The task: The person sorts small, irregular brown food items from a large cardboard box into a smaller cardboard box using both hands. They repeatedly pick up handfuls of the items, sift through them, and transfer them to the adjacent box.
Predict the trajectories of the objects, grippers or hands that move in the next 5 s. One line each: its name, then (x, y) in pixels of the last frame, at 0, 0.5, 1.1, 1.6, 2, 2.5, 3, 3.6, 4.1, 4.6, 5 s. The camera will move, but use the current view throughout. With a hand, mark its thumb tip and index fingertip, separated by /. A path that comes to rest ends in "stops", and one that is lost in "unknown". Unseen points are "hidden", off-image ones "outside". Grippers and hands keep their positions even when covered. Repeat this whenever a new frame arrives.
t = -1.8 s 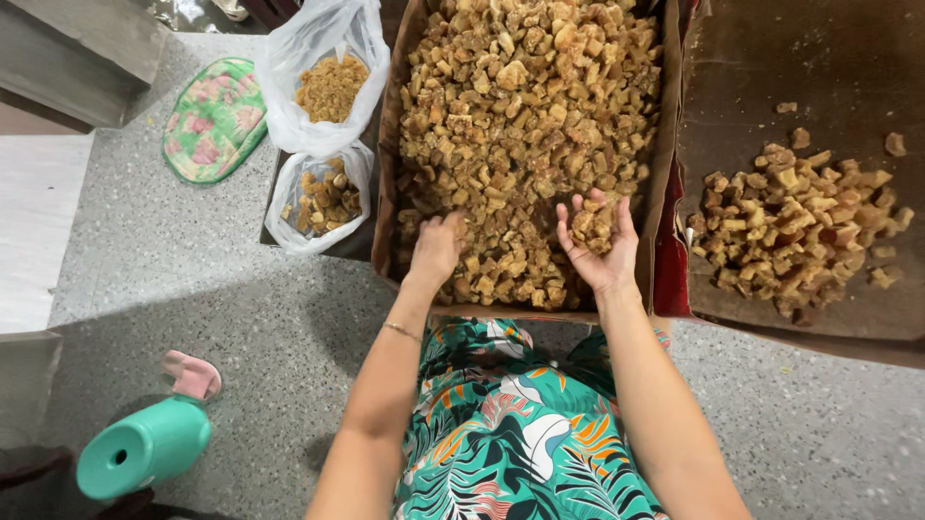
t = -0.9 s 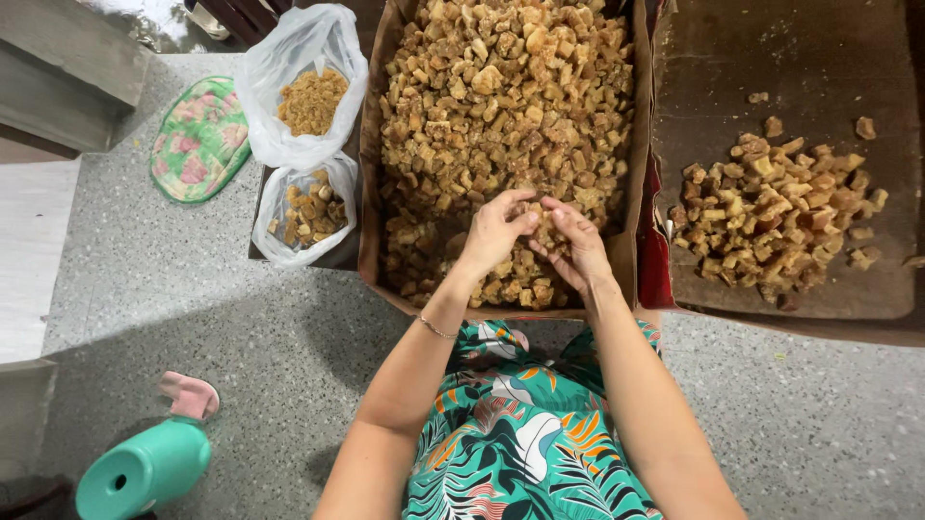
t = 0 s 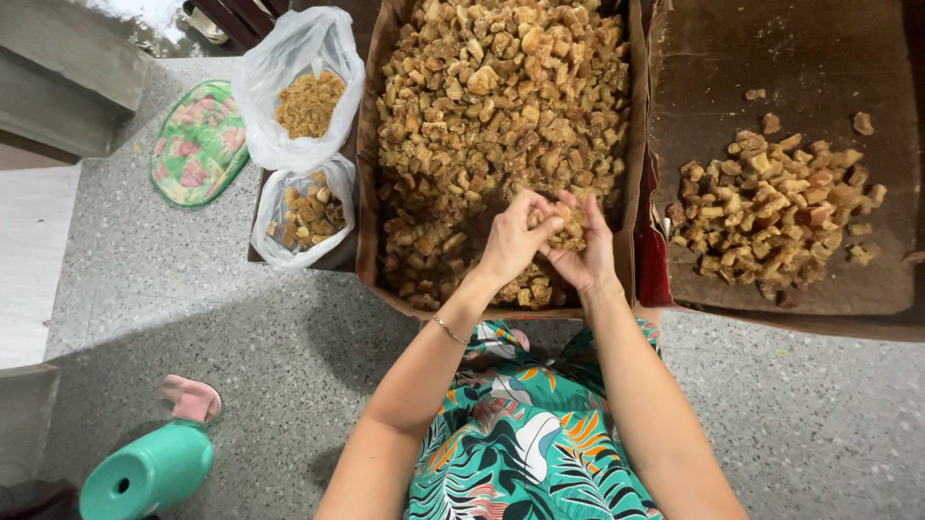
handful of brown food chunks: (567, 227) (568, 220) (570, 221) (802, 174) hidden hidden hidden hidden hidden hidden hidden
handful of brown food chunks: hidden hidden hidden hidden hidden (518, 260) (557, 224) (560, 226) (571, 224) (568, 220) (553, 233)
left hand: (553, 223)/(542, 216) (537, 215)/(541, 184) (514, 225)/(510, 204) (519, 309)/(510, 239) (496, 307)/(477, 241) (521, 269)/(523, 251) (550, 193)/(551, 185) (535, 178)/(546, 175) (548, 200)/(555, 192) (548, 219)/(555, 203) (536, 215)/(536, 200)
right hand: (595, 195)/(564, 195) (604, 194)/(572, 188) (601, 196)/(578, 186) (864, 155)/(838, 146) (748, 148)/(781, 141) (562, 208)/(557, 201) (591, 193)/(551, 194) (598, 192)/(546, 191) (607, 189)/(560, 185) (589, 197)/(557, 201) (560, 211)/(546, 209)

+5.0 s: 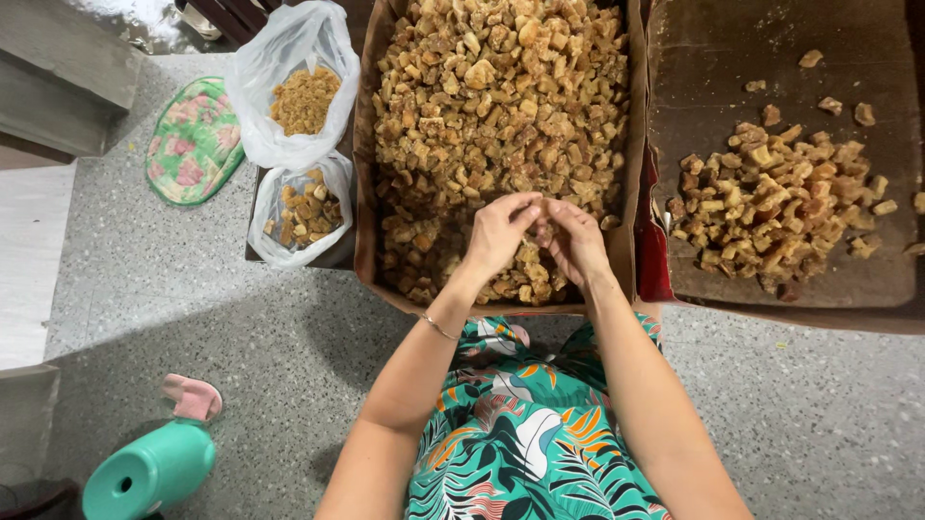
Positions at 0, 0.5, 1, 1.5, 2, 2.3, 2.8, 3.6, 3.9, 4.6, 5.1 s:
handful of brown food chunks: (551, 228) (569, 219) (692, 205) hidden hidden hidden hidden hidden hidden hidden hidden
handful of brown food chunks: hidden hidden hidden (528, 242) (540, 230) (545, 232) (538, 236) (581, 220) (591, 221) (542, 226) (558, 215)
left hand: (533, 210)/(533, 195) (547, 217)/(563, 195) (545, 264)/(516, 222) (537, 259)/(531, 231) (538, 253)/(544, 199) (537, 231)/(535, 202) (519, 215)/(515, 201) (540, 239)/(549, 227) (554, 287)/(558, 283) (522, 203)/(535, 207) (535, 207)/(532, 194)
right hand: (557, 206)/(544, 204) (600, 190)/(570, 183) (708, 169)/(719, 160) (647, 176)/(654, 174) (577, 196)/(546, 198) (569, 199)/(543, 204) (536, 218)/(523, 211) (615, 185)/(589, 194) (630, 195)/(605, 189) (548, 208)/(535, 199) (548, 207)/(547, 201)

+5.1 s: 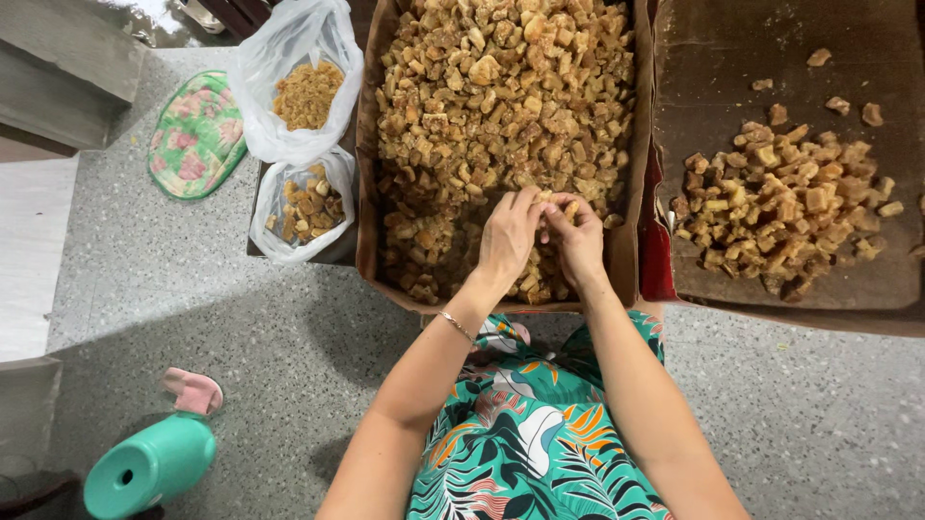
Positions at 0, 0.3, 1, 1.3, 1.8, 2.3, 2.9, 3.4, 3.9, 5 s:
handful of brown food chunks: (561, 214) (566, 222) (563, 223) (552, 226) (561, 219) (581, 223) (595, 216) (560, 223) (566, 226) (676, 196)
left hand: (539, 206)/(535, 192) (525, 188)/(535, 186) (539, 193)/(560, 197) (544, 207)/(551, 184) (523, 187)/(539, 178) (527, 205)/(528, 186) (497, 252)/(496, 225) (535, 227)/(566, 205) (557, 205)/(571, 166) (521, 265)/(509, 225)
right hand: (551, 206)/(551, 200) (572, 199)/(559, 194) (584, 192)/(568, 198) (565, 201)/(548, 200) (592, 192)/(568, 187) (608, 192)/(585, 189) (633, 190)/(609, 182) (596, 186)/(557, 180) (595, 187)/(556, 185) (730, 165)/(689, 167)

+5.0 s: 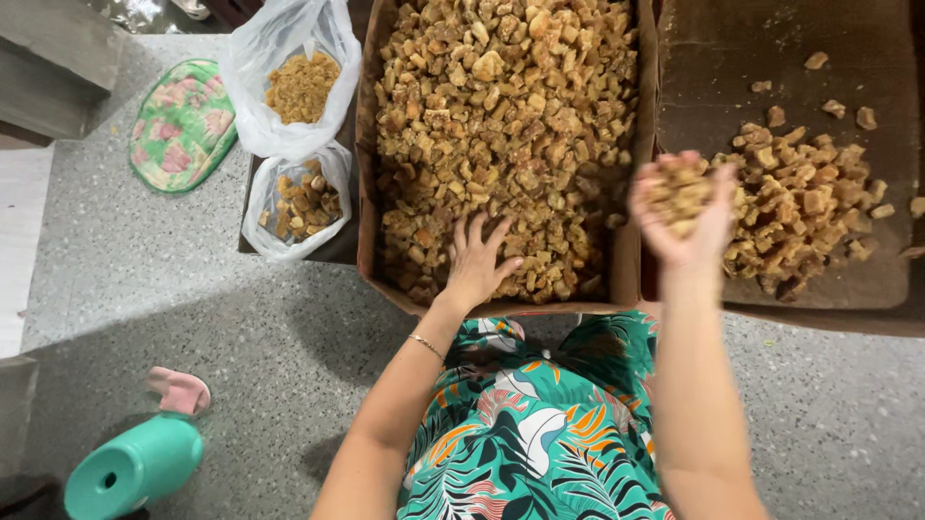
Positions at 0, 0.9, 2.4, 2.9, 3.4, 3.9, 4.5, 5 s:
left hand: (519, 263)/(508, 222) (443, 151)/(419, 127) (530, 241)/(542, 218) (529, 216)/(529, 214) (530, 199)/(531, 196) (552, 211)/(548, 206) (530, 199)/(543, 195) (549, 199)/(546, 185)
right hand: (731, 164)/(692, 166) (591, 196)/(577, 196) (614, 194)/(603, 191) (579, 197)/(564, 189) (568, 201)/(558, 190) (565, 204)/(556, 208) (568, 201)/(550, 201) (559, 204)/(559, 194)

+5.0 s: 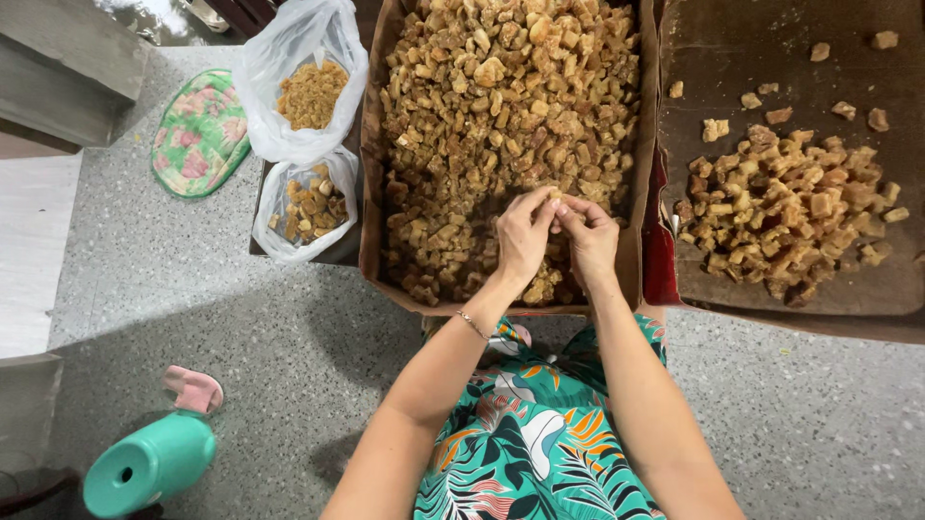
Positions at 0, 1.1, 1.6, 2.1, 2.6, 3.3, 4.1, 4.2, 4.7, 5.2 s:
handful of brown food chunks: (558, 211) (571, 223) (556, 235) (574, 223) (597, 219) (595, 219) (593, 230) (595, 229) (561, 249) (562, 245)
small brown food piece: hidden hidden hidden hidden (518, 235) (311, 208) hidden hidden hidden hidden
left hand: (552, 203)/(550, 189) (529, 204)/(541, 161) (547, 214)/(555, 199) (564, 208)/(569, 182) (517, 243)/(527, 229) (315, 210)/(307, 207) (516, 271)/(518, 245) (516, 254)/(522, 234) (520, 214)/(539, 213) (523, 216)/(537, 216)
right hand: (563, 208)/(563, 198) (621, 191)/(583, 186) (559, 210)/(549, 206) (610, 192)/(583, 185) (627, 195)/(601, 194) (633, 191)/(605, 189) (632, 193)/(603, 200) (628, 193)/(601, 196) (561, 215)/(552, 217) (565, 215)/(555, 214)

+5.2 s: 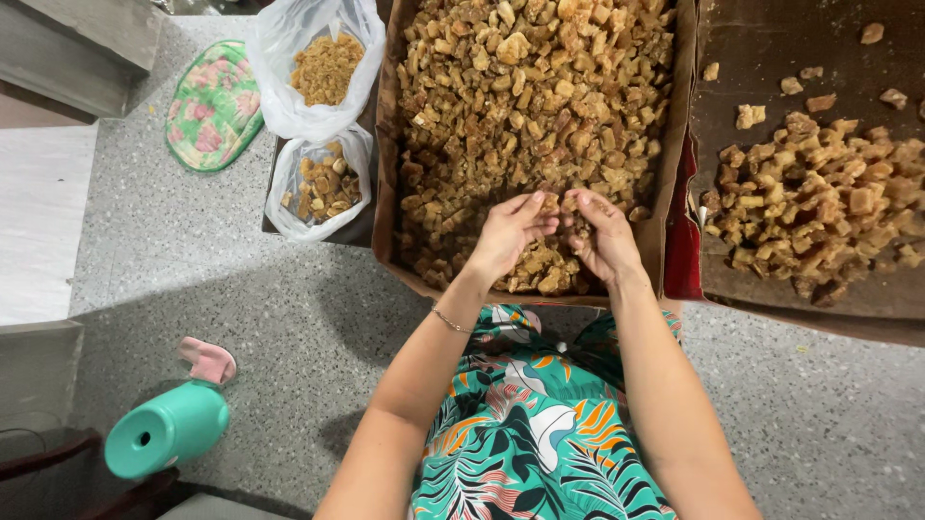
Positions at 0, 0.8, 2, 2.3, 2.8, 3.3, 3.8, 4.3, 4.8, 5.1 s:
handful of brown food chunks: (578, 228) (574, 232) (595, 202) (591, 208) (559, 218) (569, 220) (596, 211) (618, 207) hidden hidden
left hand: (539, 196)/(553, 197) (557, 199)/(551, 188) (519, 179)/(521, 161) (522, 224)/(518, 195) (534, 210)/(548, 187) (557, 193)/(558, 179) (596, 212)/(611, 184) (517, 180)/(522, 164) (539, 206)/(545, 178) (530, 193)/(537, 182)
right hand: (583, 197)/(572, 195) (562, 206)/(552, 200) (620, 164)/(592, 164) (623, 175)/(596, 176) (579, 185)/(555, 196) (576, 191)/(568, 183) (630, 177)/(590, 164) (658, 171)/(624, 176) outside (675, 151)/(681, 143)

